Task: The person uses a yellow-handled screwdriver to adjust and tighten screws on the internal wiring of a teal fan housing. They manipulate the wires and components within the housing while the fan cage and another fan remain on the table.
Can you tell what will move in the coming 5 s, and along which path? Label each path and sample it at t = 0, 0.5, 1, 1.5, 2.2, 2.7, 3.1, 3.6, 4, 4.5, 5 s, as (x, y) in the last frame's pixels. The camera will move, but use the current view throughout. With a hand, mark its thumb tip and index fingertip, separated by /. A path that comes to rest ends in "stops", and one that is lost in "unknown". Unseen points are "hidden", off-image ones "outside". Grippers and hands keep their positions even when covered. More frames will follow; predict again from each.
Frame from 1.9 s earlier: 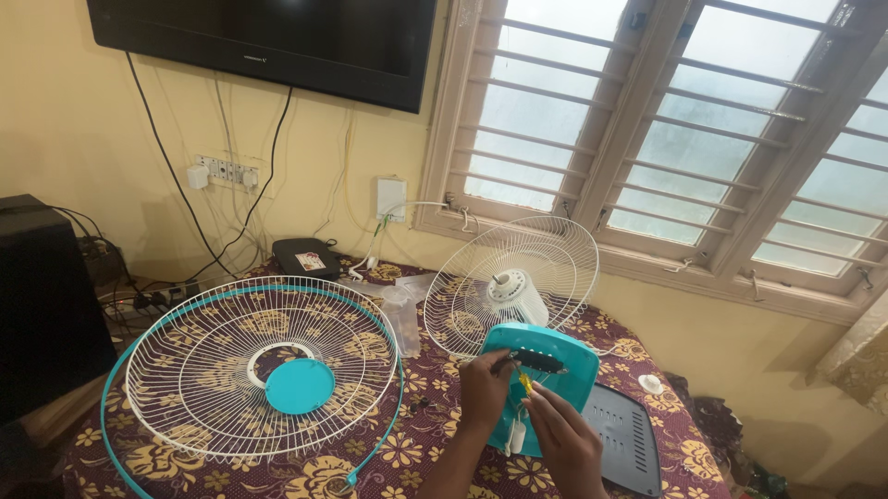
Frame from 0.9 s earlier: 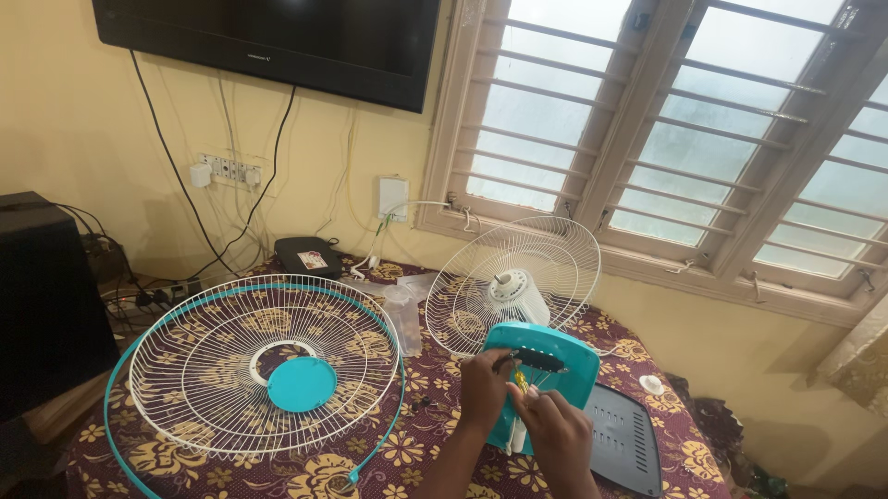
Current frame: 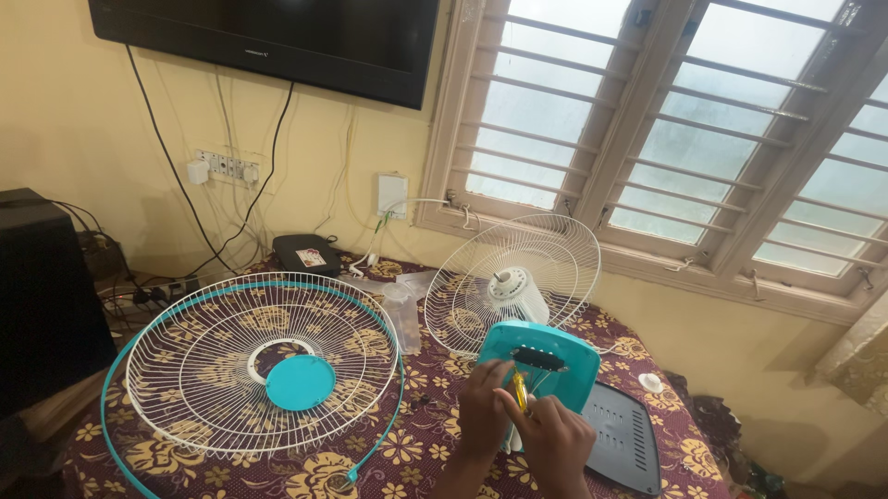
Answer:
left hand: (518, 378)/(507, 361) (514, 379)/(513, 362) (527, 386)/(513, 369) (520, 388)/(515, 373) (522, 390)/(510, 371) (515, 393)/(517, 372) (525, 398)/(516, 370) (516, 391)/(513, 376) (518, 397)/(516, 373) (525, 396)/(514, 371) (521, 397)/(521, 380)
right hand: (502, 397)/(535, 419) (509, 406)/(522, 384) (508, 411)/(513, 394) (505, 418)/(524, 401) (508, 411)/(522, 404) (511, 409)/(538, 412) (511, 408)/(523, 396) (501, 412)/(522, 407) (508, 412)/(522, 409) (507, 408)/(532, 427) (509, 407)/(535, 428)

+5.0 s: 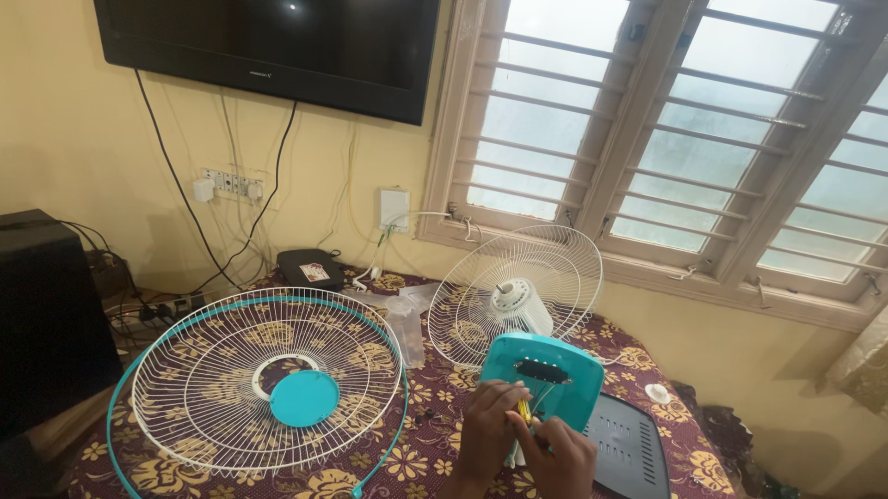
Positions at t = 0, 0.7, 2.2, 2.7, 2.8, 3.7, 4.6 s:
yellow-handled screwdriver: (524, 410) (478, 464) (404, 429) stops
left hand: (525, 409)/(524, 391) (475, 460)/(480, 437) (406, 457)/(413, 436) (409, 449)/(411, 442) (410, 460)/(412, 450) (403, 456)/(407, 435) (406, 453)/(409, 434)
right hand: (512, 419)/(539, 440) (482, 483)/(486, 489) (421, 446)/(429, 416) (454, 440)/(442, 410) (459, 439)/(448, 408) (422, 465)/(422, 429) (426, 459)/(428, 428)

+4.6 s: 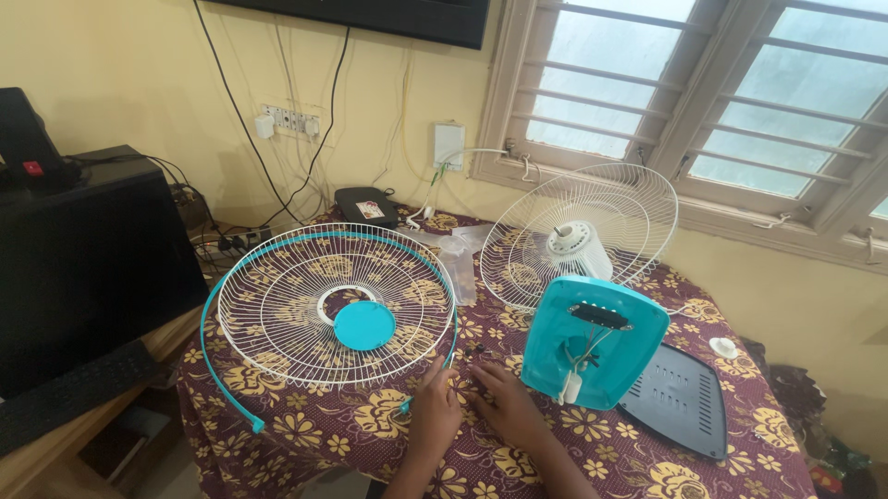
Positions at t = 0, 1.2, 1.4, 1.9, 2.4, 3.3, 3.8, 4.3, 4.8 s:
yellow-handled screwdriver: (447, 371) (446, 370) (449, 372) (436, 394) stops
white capacitor with wires: (570, 387) (570, 387) (570, 387) (566, 388) (583, 392) (572, 369) stops
left hand: (451, 391)/(454, 374) (453, 392)/(451, 381) (456, 384)/(452, 372) (586, 398)/(553, 373) (581, 389)/(576, 386) (564, 369)/(561, 362) (567, 368)/(565, 364) (565, 365)/(563, 363) (572, 374)/(571, 366)
right hand: (471, 397)/(473, 369) (475, 392)/(474, 379) (502, 402)/(502, 387) (621, 409)/(623, 402) (619, 410)/(620, 399) (583, 386)/(587, 381) (590, 391)/(595, 386) (585, 389)/(590, 384) (584, 386)/(590, 380)

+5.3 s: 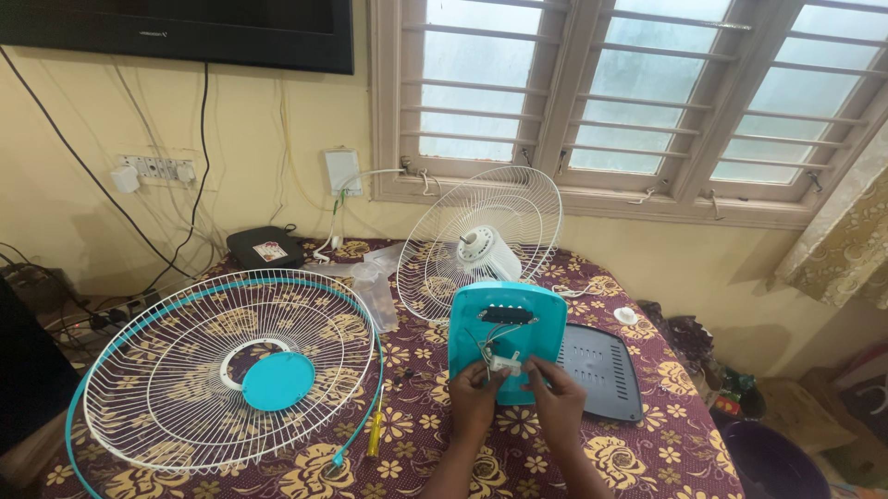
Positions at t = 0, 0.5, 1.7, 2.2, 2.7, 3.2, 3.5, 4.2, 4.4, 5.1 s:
yellow-handled screwdriver: (375, 430) (375, 430) (375, 430) (375, 430) (375, 430) (375, 430) (376, 423) (405, 448) (409, 449) (555, 394)
right hand: (530, 367)/(529, 358) (526, 363)/(524, 353) (518, 358)/(526, 354) (519, 362)/(526, 356) (521, 363)/(526, 357) (423, 463)/(404, 447) (390, 477)/(363, 451) (396, 480)/(403, 464) (401, 478)/(399, 462) (565, 397)/(556, 403)

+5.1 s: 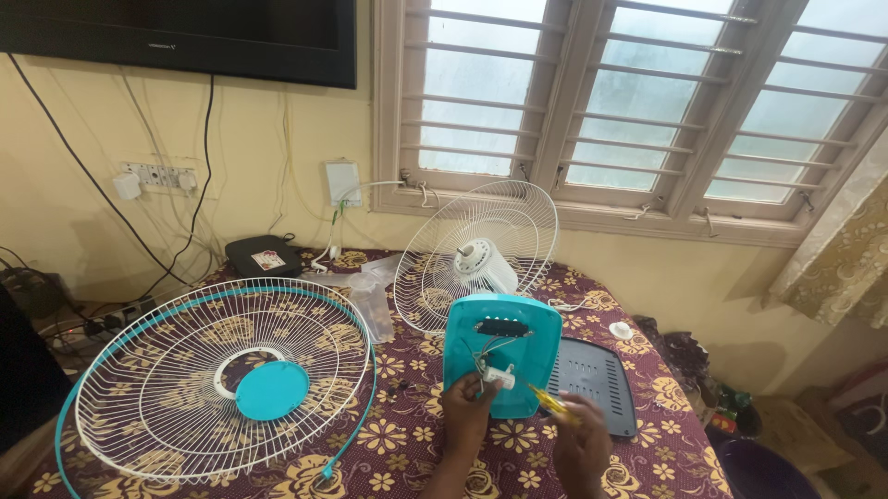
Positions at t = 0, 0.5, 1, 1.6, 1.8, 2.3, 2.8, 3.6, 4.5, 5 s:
yellow-handled screwdriver: (552, 405) (535, 400) (532, 396) (529, 397) stops
right hand: (562, 408)/(553, 414) (535, 418)/(543, 410) (532, 417)/(539, 407) (529, 417)/(537, 406) (528, 420)/(534, 409) (522, 423)/(525, 403) (516, 426)/(522, 405) (523, 425)/(530, 411) stops

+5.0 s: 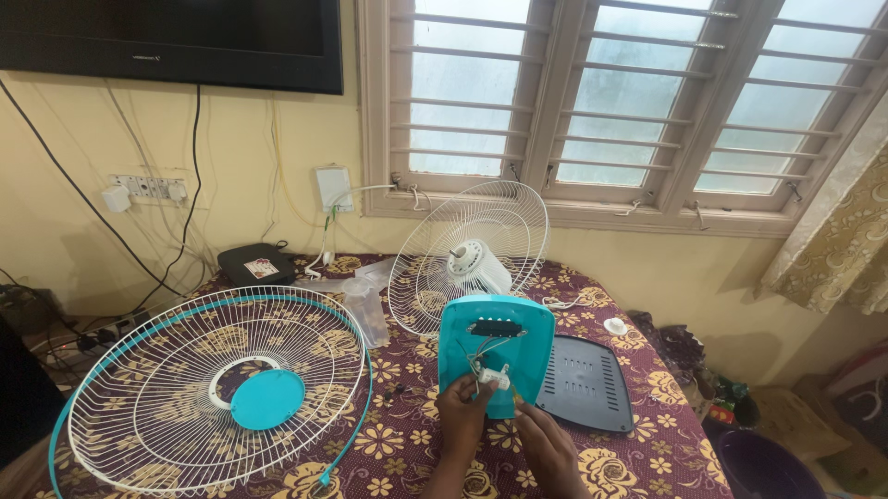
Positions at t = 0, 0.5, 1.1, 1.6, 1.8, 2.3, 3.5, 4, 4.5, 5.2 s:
yellow-handled screwdriver: (518, 402) (517, 405) (525, 407) (524, 407) (522, 405) (521, 402) hidden hidden (533, 394) (532, 382)
right hand: (518, 427)/(520, 414) (511, 433)/(516, 419) (523, 423)/(528, 413) (523, 424)/(529, 413) (522, 424)/(528, 414) (521, 423)/(528, 409) (500, 421)/(497, 416) (492, 413)/(495, 416) (521, 394)/(523, 392) (516, 375)/(516, 369)

